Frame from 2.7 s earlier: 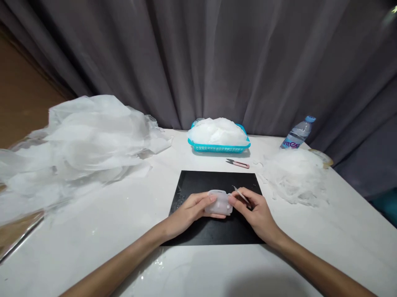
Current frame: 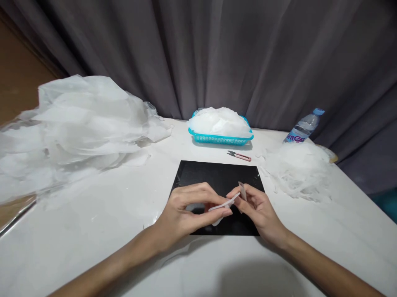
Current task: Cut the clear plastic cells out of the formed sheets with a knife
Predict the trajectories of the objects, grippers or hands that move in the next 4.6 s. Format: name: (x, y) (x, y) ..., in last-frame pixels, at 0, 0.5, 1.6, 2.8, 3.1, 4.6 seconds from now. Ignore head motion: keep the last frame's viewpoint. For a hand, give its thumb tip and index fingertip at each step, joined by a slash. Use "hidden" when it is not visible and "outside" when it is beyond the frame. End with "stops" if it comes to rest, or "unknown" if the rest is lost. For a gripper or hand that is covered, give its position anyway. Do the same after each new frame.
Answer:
white-handled craft knife: (243, 191) (322, 146) (269, 165) (229, 189) (237, 182) (213, 165)
single clear plastic cell: (224, 206) (300, 153) hidden hidden hidden hidden
formed clear plastic sheet of cells: hidden hidden hidden (177, 190) (196, 190) (198, 211)
left hand: (229, 212)/(233, 207) (185, 164)/(185, 166) unknown
right hand: (233, 197)/(228, 200) (309, 146)/(307, 149) (273, 164)/(269, 159) (228, 193)/(226, 170) (238, 181)/(229, 177) (202, 172)/(203, 173)

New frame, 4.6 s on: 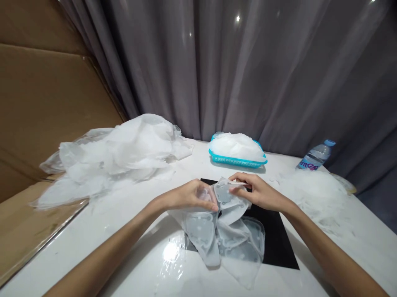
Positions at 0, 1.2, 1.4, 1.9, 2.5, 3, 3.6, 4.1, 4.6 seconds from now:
white-handled craft knife: (239, 183) (229, 196) (231, 195) (230, 199) (229, 190) (234, 191) (236, 206) (238, 206) (239, 225)
formed clear plastic sheet of cells: (226, 224) (230, 231) (231, 231) (231, 232) (232, 227) (233, 228) (234, 231) (235, 230) (237, 235)
left hand: (219, 210)/(216, 208) (223, 207)/(218, 206) (226, 207)/(223, 206) (224, 200)/(215, 203) (216, 217)/(211, 217) (223, 194)/(221, 198) (224, 192)/(219, 201) (224, 198)/(220, 206) (226, 207)/(221, 210)
right hand: (230, 189)/(229, 190) (223, 205)/(226, 207) (223, 206)/(227, 207) (224, 204)/(226, 203) (224, 196)/(224, 196) (223, 193)/(225, 197) (224, 194)/(224, 196) (226, 194)/(222, 193) (233, 202)/(230, 207)

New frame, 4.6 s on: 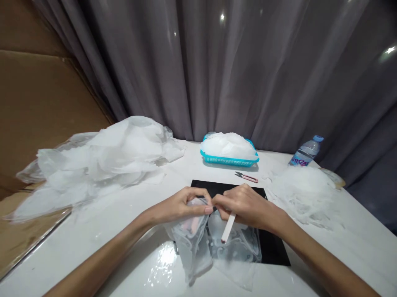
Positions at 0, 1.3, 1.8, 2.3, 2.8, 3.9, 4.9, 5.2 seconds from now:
white-handled craft knife: (228, 227) (233, 204) (229, 231) (234, 224) (219, 243) (228, 245) (224, 254) (230, 278)
formed clear plastic sheet of cells: (226, 238) (241, 237) (237, 243) (241, 238) (248, 222) (250, 213) stops
translucent plastic sheet section: hidden hidden hidden (205, 240) (195, 251) (190, 233) (194, 245) (182, 230)
left hand: (214, 209)/(210, 213) (221, 231)/(222, 215) (226, 227)/(223, 235) (217, 217)/(215, 217) (217, 231)/(213, 235) (209, 215)/(205, 222) (215, 223)/(212, 225) (198, 196)/(195, 199)
right hand: (222, 203)/(219, 209) (233, 207)/(228, 202) (231, 230)/(232, 234) (232, 234)/(235, 226) (224, 238)/(218, 234) (224, 242)/(235, 237) (221, 252)/(230, 243) (216, 272)/(225, 265)

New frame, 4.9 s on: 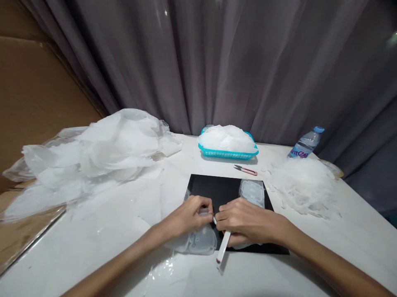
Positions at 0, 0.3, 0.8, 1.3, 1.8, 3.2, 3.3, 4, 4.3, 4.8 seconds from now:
white-handled craft knife: (223, 247) (230, 270) (246, 178) (256, 177) (247, 190) (248, 188) (248, 189) (262, 174) (254, 191) (242, 197)
formed clear plastic sheet of cells: (249, 202) (249, 205) (240, 230) (242, 228) (234, 224) (240, 221) (240, 221) (234, 216) stops
translucent plastic sheet section: (194, 239) (180, 225) (132, 181) (134, 191) hidden hidden hidden hidden hidden hidden
left hand: (214, 217)/(211, 219) (196, 191)/(193, 194) (107, 124)/(103, 139) (251, 183)/(241, 178) (251, 165)/(240, 175) (235, 196)/(231, 179) (235, 200)/(229, 183) (227, 203)/(226, 183) (226, 206)/(226, 182) (224, 209)/(224, 193)
right hand: (220, 245)/(229, 236) (215, 265)/(225, 258) (248, 179)/(247, 176) (257, 175)/(256, 178) (236, 178)/(243, 162) (251, 193)/(247, 174) (251, 195)/(247, 177) (250, 172)/(244, 179) (233, 190)/(231, 198) (226, 200)/(225, 201)

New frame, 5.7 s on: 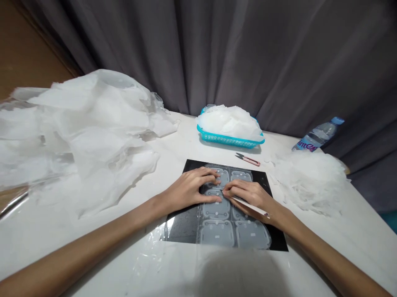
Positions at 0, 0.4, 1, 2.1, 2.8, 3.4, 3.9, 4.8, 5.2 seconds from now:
white-handled craft knife: (249, 206) (244, 211) (255, 179) (260, 197) (274, 191) (273, 193) (269, 198) stops
formed clear plastic sheet of cells: (231, 212) (231, 212) (231, 210) (233, 208) (235, 206) stops
pink-handled thread snips: (248, 159) (248, 159) (248, 159) (248, 159) (248, 159) (248, 159) (250, 157) (262, 161) (256, 166)
left hand: (221, 202)/(220, 185) (220, 198)/(221, 185) (221, 196)/(224, 165) (232, 172)/(233, 163) (234, 175)/(237, 165) (240, 177)/(236, 172) (238, 166)/(235, 171) (244, 172)/(238, 178) (244, 171)/(241, 181)
right hand: (229, 198)/(224, 200) (226, 198)/(219, 195) (240, 163)/(234, 161) (238, 173)/(236, 178) (245, 168)/(239, 177) (247, 166)/(242, 173) (253, 168)/(255, 171) (266, 164)/(254, 162) (263, 169)/(254, 181)

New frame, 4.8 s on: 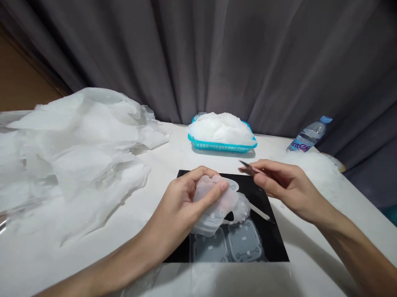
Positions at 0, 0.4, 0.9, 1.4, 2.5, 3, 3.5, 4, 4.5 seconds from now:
pink-handled thread snips: (251, 170) (245, 177) (243, 179) (243, 180) (245, 178) (243, 181) (243, 181) (243, 182) (247, 180)
right hand: (254, 174)/(244, 172) (251, 180)/(243, 192) (248, 184)/(232, 177) (249, 184)/(232, 175) (250, 182)/(234, 171) (251, 185)/(233, 175) (250, 185)/(232, 175) (250, 185)/(233, 175) (253, 183)/(236, 171)

